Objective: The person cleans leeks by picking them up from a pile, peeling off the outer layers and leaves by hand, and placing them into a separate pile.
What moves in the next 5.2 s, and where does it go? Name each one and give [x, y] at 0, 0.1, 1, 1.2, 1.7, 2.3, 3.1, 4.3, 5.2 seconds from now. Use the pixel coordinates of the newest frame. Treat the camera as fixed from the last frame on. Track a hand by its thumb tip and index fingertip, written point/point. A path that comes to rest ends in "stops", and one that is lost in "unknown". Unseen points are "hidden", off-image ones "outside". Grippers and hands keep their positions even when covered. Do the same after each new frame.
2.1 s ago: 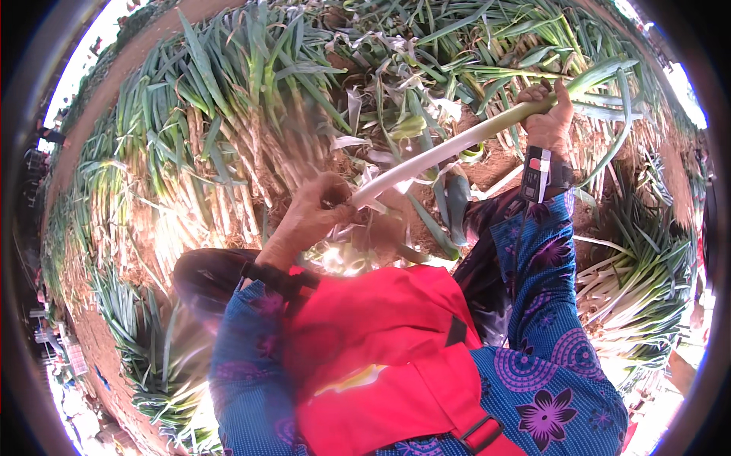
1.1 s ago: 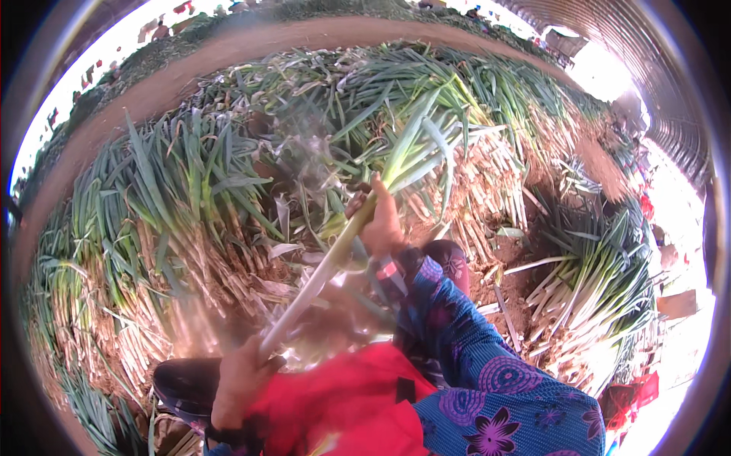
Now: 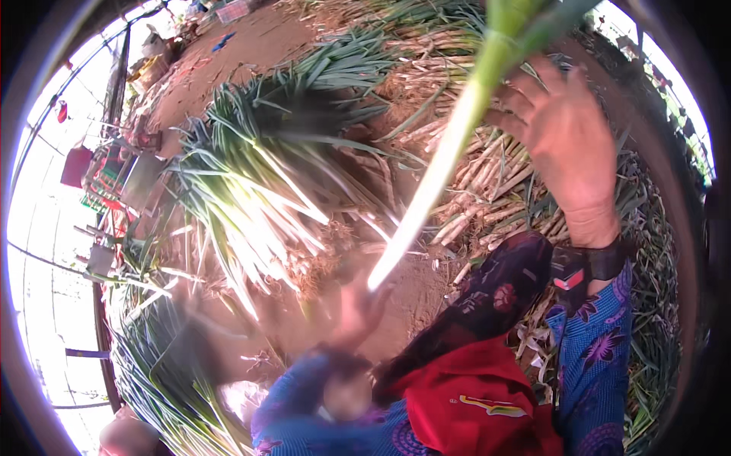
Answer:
peeled leek with long white stalk: [461, 123] [419, 107] hidden hidden hidden hidden hidden hidden hidden
thick leek with fanned green leaves: hidden hidden hidden hidden [569, 226] [582, 247] [575, 333] [610, 343] [611, 337]
left hand: [395, 286]/[387, 275] [381, 275]/[373, 269] [445, 178]/[452, 175] [592, 224]/[588, 220] [538, 241]/[538, 229] [561, 270]/[554, 266] [513, 347]/[513, 338] [557, 354]/[558, 346] [555, 338]/[550, 334]
right hand: [595, 88]/[537, 61] [546, 66]/[485, 48] [626, 345]/[628, 333] [625, 362]/[627, 352] [609, 374]/[602, 369] [608, 371]/[603, 365] [572, 323]/[566, 320] [619, 347]/[622, 343] [606, 368]/[603, 362]

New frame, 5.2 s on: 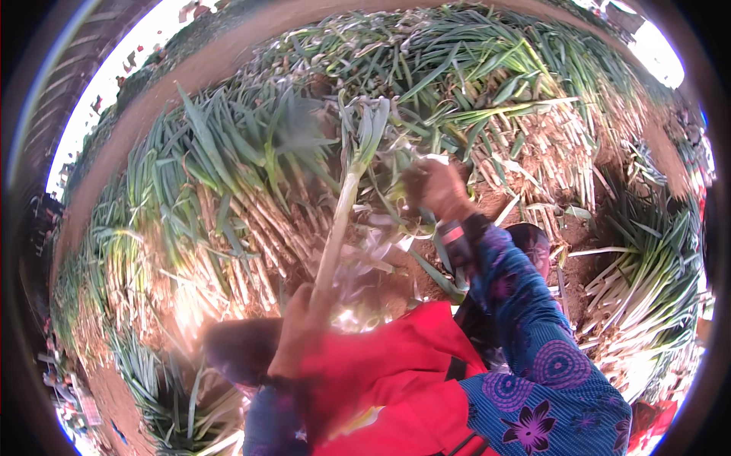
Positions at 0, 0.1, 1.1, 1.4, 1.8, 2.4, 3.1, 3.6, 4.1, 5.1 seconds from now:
thick leek with fanned green leaves: [348, 194] [368, 188] [390, 186] [400, 184] [416, 174] [452, 152] [401, 185] [399, 189] [403, 196] [481, 171]
left hand: [325, 300]/[322, 302] [332, 305]/[329, 305] [364, 177]/[361, 183] [312, 195]/[318, 196] [370, 230]/[366, 230] [307, 278]/[298, 269] [394, 186]/[391, 181] [392, 194]/[394, 190] [384, 193]/[390, 193] [275, 254]/[277, 261]
right hand: [420, 162]/[411, 167] [402, 165]/[392, 173] [391, 171]/[384, 168] [407, 160]/[397, 161] [427, 140]/[414, 142] [488, 111]/[464, 108] [417, 145]/[395, 147] [415, 148]/[394, 151] [430, 140]/[405, 143] [532, 108]/[503, 102]

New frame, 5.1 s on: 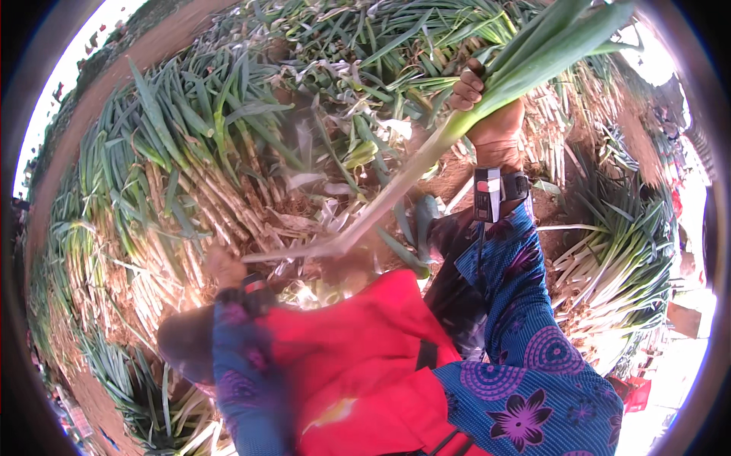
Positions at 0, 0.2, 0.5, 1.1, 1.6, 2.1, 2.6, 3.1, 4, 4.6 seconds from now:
thick leek with fanned green leaves: [443, 137] [423, 138] [416, 141] [410, 154] [415, 165] [455, 143] [458, 136] [454, 133] [462, 137] [442, 117]
left hand: [219, 236]/[221, 244] [248, 222]/[241, 213] [380, 181]/[377, 165] [380, 189]/[378, 183] [336, 175]/[350, 181] [233, 236]/[236, 241] [286, 208]/[264, 174] [320, 210]/[314, 197] [269, 222]/[283, 226] [350, 189]/[343, 166]
right hand: [508, 72]/[474, 61] [499, 72]/[458, 61] [483, 72]/[439, 64] [474, 78]/[426, 77] [480, 76]/[436, 78] [541, 87]/[508, 74] [535, 105]/[513, 94] [536, 102]/[514, 84] [542, 111]/[527, 100] [509, 87]/[487, 67]

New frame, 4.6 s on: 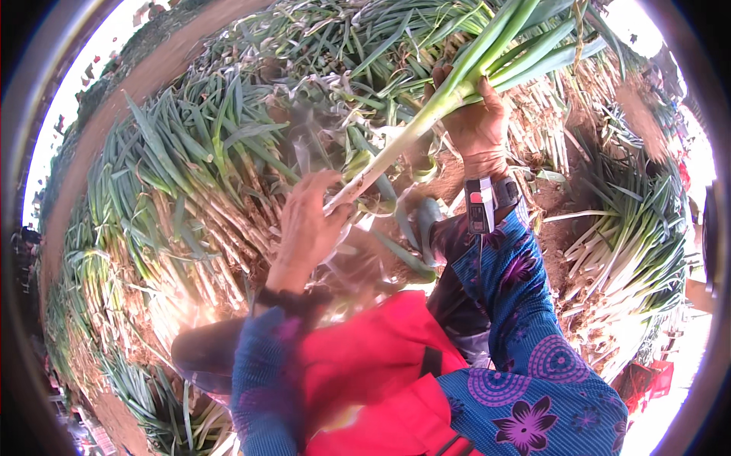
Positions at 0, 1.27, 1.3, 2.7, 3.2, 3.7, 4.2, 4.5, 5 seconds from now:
thick leek with fanned green leaves: [423, 122] [410, 138] [410, 138] [422, 148] [429, 138] [387, 133] [339, 170] [307, 178] [252, 154]
left hand: [343, 202]/[333, 181] [365, 204]/[353, 198] [365, 204]/[353, 198] [352, 209]/[348, 205] [248, 254]/[248, 253] [303, 199]/[299, 187] [342, 155]/[337, 141] [296, 154]/[297, 144] [219, 149]/[230, 134]
right hand: [488, 81]/[464, 64] [471, 82]/[449, 67] [471, 82]/[449, 67] [462, 91]/[453, 89] [491, 83]/[481, 77] [445, 91]/[423, 78] [359, 125]/[330, 119] [330, 159]/[314, 153] [307, 210]/[303, 218]

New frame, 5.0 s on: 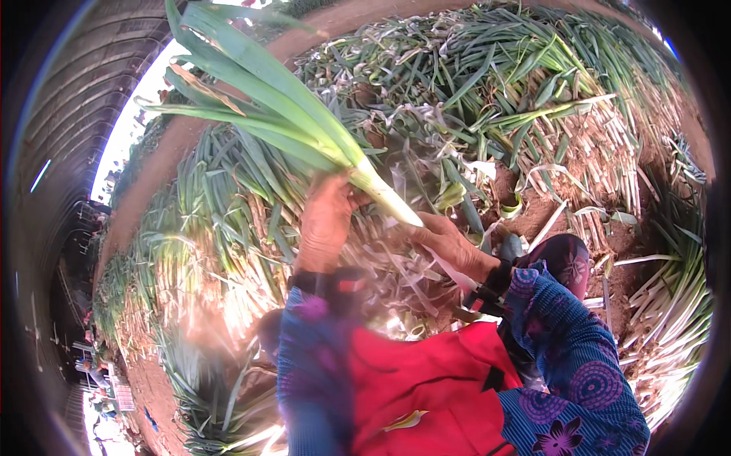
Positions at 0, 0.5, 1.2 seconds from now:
left hand: [338, 168]/[346, 156] [339, 176]/[343, 159] [335, 183]/[343, 164]
right hand: [410, 232]/[403, 239] [406, 226]/[410, 222] [408, 231]/[402, 240]

